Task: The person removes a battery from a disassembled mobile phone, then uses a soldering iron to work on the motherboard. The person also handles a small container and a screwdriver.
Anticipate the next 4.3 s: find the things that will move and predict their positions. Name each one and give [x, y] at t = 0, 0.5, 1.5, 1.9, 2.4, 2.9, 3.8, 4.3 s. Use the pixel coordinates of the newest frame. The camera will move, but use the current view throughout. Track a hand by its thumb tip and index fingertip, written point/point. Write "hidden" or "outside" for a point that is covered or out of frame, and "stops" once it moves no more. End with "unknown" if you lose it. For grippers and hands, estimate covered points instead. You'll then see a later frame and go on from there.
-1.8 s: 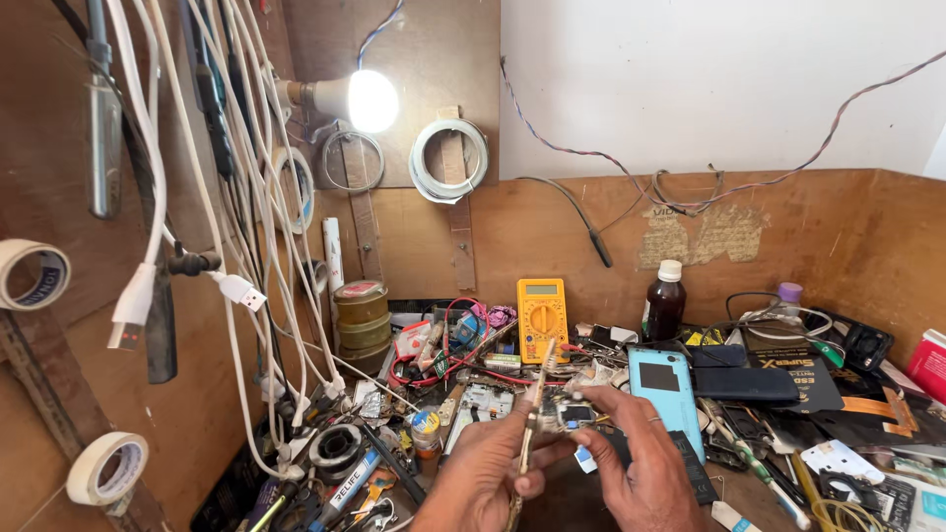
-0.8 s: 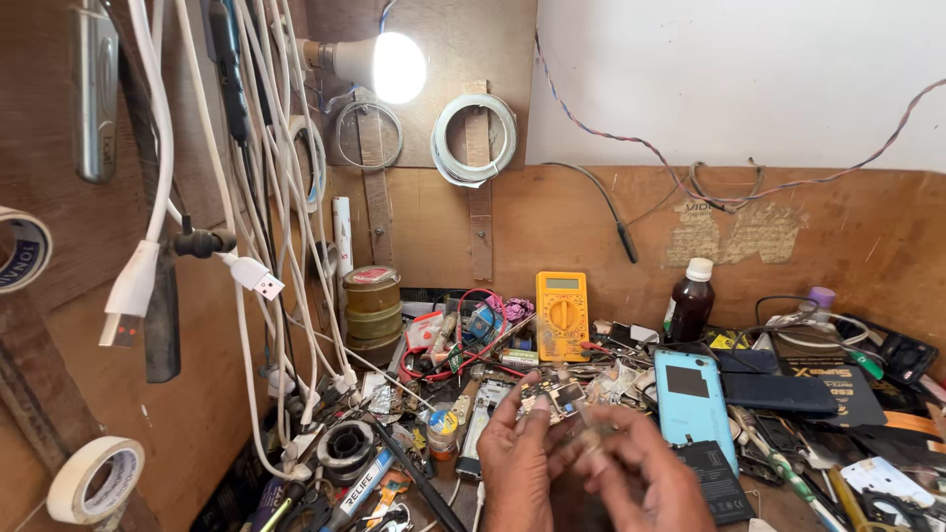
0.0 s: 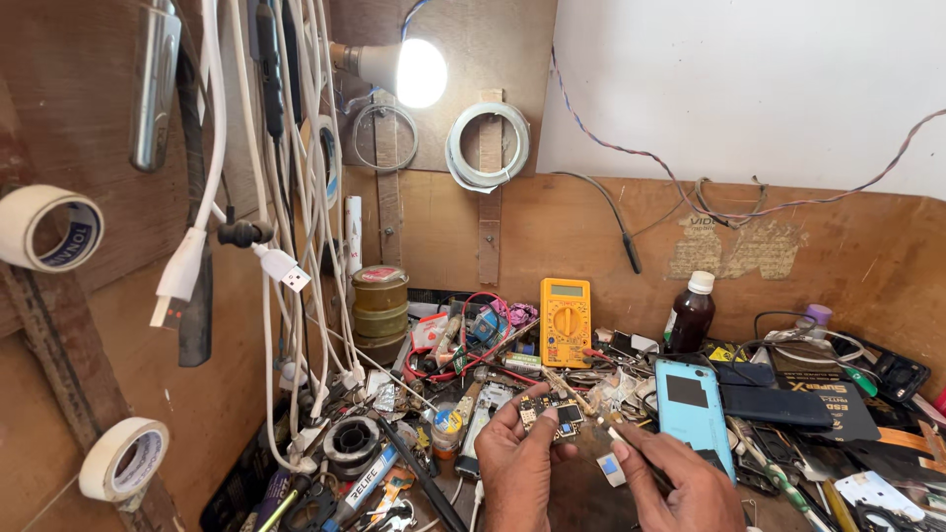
small phone motherboard: [551, 415] [544, 417] [551, 419] [548, 422] [552, 425] [561, 426] [535, 402] [529, 409]
worn cleaning toothbrush: [603, 423] [596, 430] [616, 423] [586, 432] [599, 425] [598, 428] [577, 431] [587, 425]
left hand: [553, 409]/[548, 387] [546, 408]/[542, 383] [550, 413]/[545, 387] [552, 413]/[552, 393] [555, 413]/[558, 397] [562, 421]/[562, 399] [526, 398]/[534, 383] [519, 399]/[529, 384]
right hand: [617, 446]/[621, 420] [615, 457]/[617, 422] [624, 449]/[630, 425] [612, 460]/[614, 430] [612, 458]/[616, 430] [611, 455]/[613, 423] [613, 461]/[609, 424] [615, 466]/[597, 417]

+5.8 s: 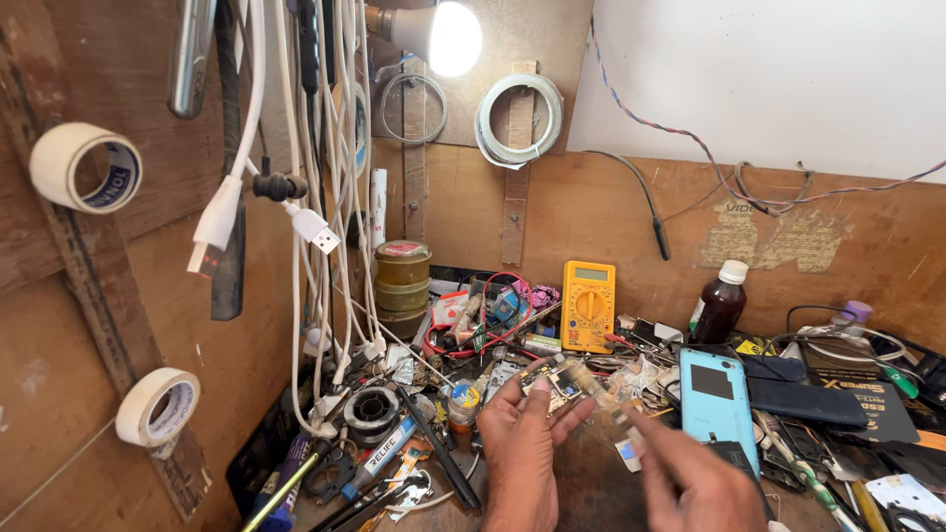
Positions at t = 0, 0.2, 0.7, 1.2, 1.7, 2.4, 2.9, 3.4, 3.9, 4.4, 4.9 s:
small phone motherboard: [551, 386] [548, 388] [548, 385] [562, 384] [561, 390] [561, 394] [550, 390] [558, 392] [564, 393] [569, 397] [575, 401]
worn cleaning toothbrush: [618, 415] [609, 413] [596, 425] [629, 413] [651, 416] [622, 415] [612, 418] [597, 434] [628, 414] [602, 431] [618, 420]
left hand: [542, 377]/[552, 363] [537, 378]/[546, 360] [535, 381]/[542, 364] [550, 381]/[560, 363] [551, 384]/[560, 367] [542, 384]/[559, 370] [524, 380]/[544, 366] [530, 379]/[555, 367] [536, 380]/[562, 369] [537, 383]/[566, 372] [546, 383]/[576, 378]
right hand: [633, 453]/[627, 412] [630, 456]/[625, 412] [630, 459]/[623, 414] [641, 443]/[638, 403] [646, 441]/[646, 402] [638, 456]/[628, 405] [622, 458]/[617, 411] [631, 463]/[621, 410] [640, 456]/[634, 406] [643, 461]/[629, 407] [632, 455]/[622, 405]

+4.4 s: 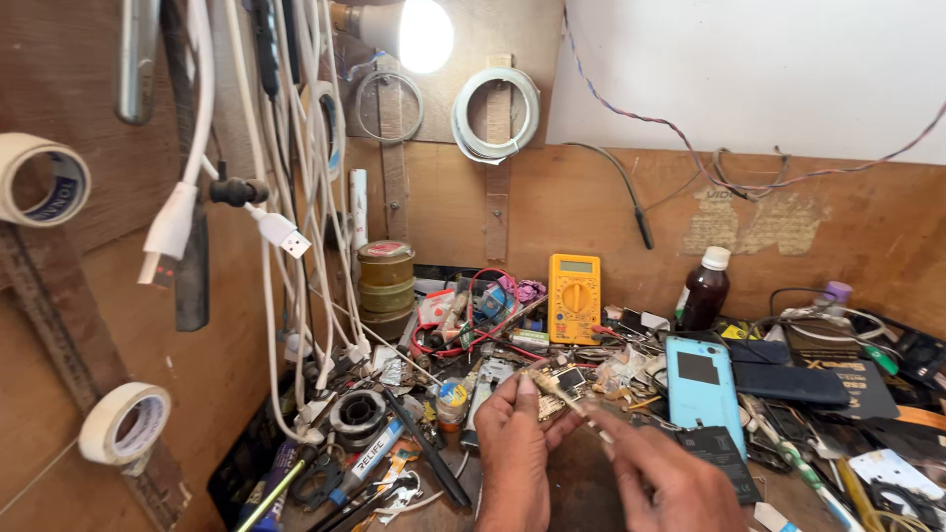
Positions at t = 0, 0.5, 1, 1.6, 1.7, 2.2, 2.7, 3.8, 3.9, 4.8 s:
small phone motherboard: [556, 389] [562, 393] [562, 391] [572, 395] [572, 398] [544, 389] [531, 389] [597, 399] [606, 403] [581, 419]
worn cleaning toothbrush: [590, 421] [605, 409] [618, 408] [603, 409] [603, 410] [603, 415] [595, 418] [654, 405] [653, 402] [659, 416]
left hand: [523, 376]/[552, 364] [533, 377]/[562, 370] [530, 377]/[558, 367] [541, 381]/[571, 374] [542, 382]/[570, 376] [516, 380]/[543, 370] [503, 376]/[529, 371] [561, 385]/[582, 385] [574, 389]/[591, 390] [539, 376]/[577, 385]
right hand: [630, 448]/[615, 396] [620, 443]/[608, 395] [628, 433]/[625, 395] [622, 439]/[614, 393] [621, 439]/[612, 391] [616, 448]/[604, 400] [617, 452]/[602, 403] [637, 422]/[633, 422] [634, 424]/[629, 423] [635, 414]/[639, 418]

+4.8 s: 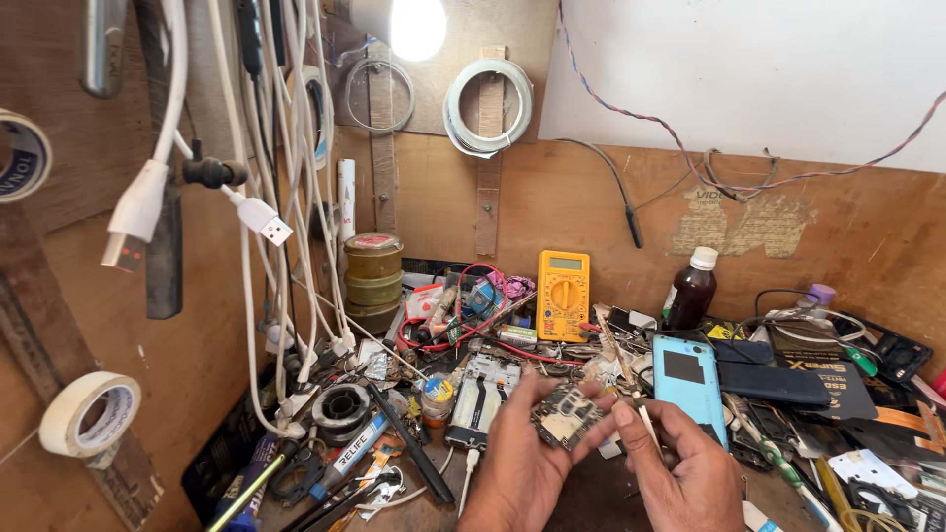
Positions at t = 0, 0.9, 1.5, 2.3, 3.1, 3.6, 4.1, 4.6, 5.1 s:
small phone motherboard: [566, 415] [555, 389] [538, 388] [552, 392] [533, 388] [527, 385] [547, 392] [593, 410] [597, 409]
worn cleaning toothbrush: [643, 414] [604, 403] [571, 414] [591, 408] [585, 410] [589, 414] [634, 396] [672, 386] [673, 385]
left hand: [525, 372]/[563, 381] [544, 385]/[551, 364] [525, 380]/[534, 360] [541, 390]/[550, 363] [523, 380]/[533, 359] [516, 381]/[524, 359] [533, 388]/[531, 364] [579, 400]/[585, 386] [562, 385]/[573, 400]
right hand: [620, 412]/[623, 416] [620, 430]/[614, 388] [607, 445]/[591, 395] [612, 439]/[601, 390] [605, 443]/[589, 394] [607, 450]/[589, 407] [629, 418]/[635, 390] [635, 418]/[632, 431] [638, 418]/[631, 432]

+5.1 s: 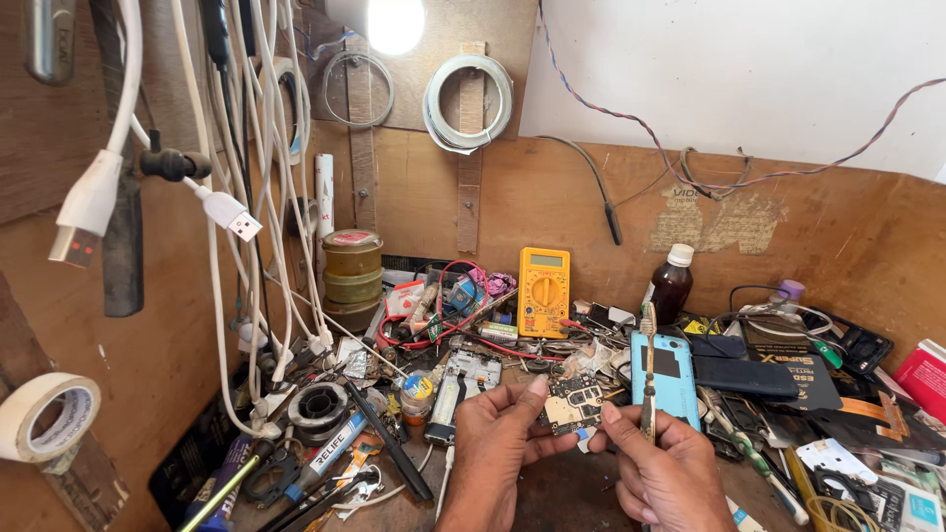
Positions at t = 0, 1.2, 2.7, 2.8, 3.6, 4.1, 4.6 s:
small phone motherboard: [575, 403] [576, 409] [584, 410] [585, 411] [578, 405] [593, 416] [586, 413]
worn cleaning toothbrush: [649, 378] [647, 377] [670, 387] [671, 387] [654, 381] [671, 387] [670, 383]
left hand: [541, 380]/[552, 395] [546, 389]/[537, 374] [543, 375]/[575, 388] [542, 370]/[576, 390] [532, 386]/[559, 405] [557, 380]/[582, 391] [564, 396]/[566, 377]
right hand: [616, 411]/[609, 425] [615, 404]/[607, 421] [628, 409]/[620, 414] [628, 408]/[619, 411] [612, 407]/[607, 398] [635, 400]/[638, 427] [632, 401]/[620, 412]

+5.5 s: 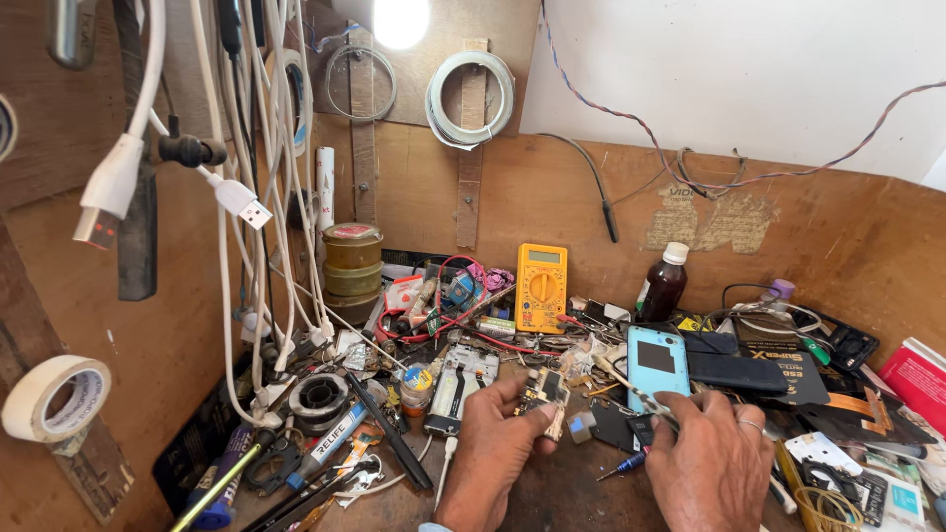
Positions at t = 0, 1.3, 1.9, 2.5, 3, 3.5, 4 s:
small phone motherboard: [542, 400] [558, 406] [564, 409] [567, 415] [527, 390] [516, 373] [505, 369]
worn cleaning toothbrush: [646, 399] [635, 370] stops
small metal shield plate with blue pad: [581, 427] [609, 404] [619, 404] [600, 401] [574, 405] [546, 409] [538, 405]
left hand: [552, 407]/[542, 380] [557, 402]/[556, 382] [562, 405]/[533, 372] [557, 414]/[548, 388] [524, 385]/[511, 361] [509, 373]/[496, 343] [508, 372]/[496, 342]
right hand: [654, 423]/[663, 399] [618, 403]/[614, 395] [621, 405]/[618, 389] [617, 407]/[613, 390] [619, 409]/[616, 399] [617, 404]/[615, 388] [541, 409]/[569, 406]

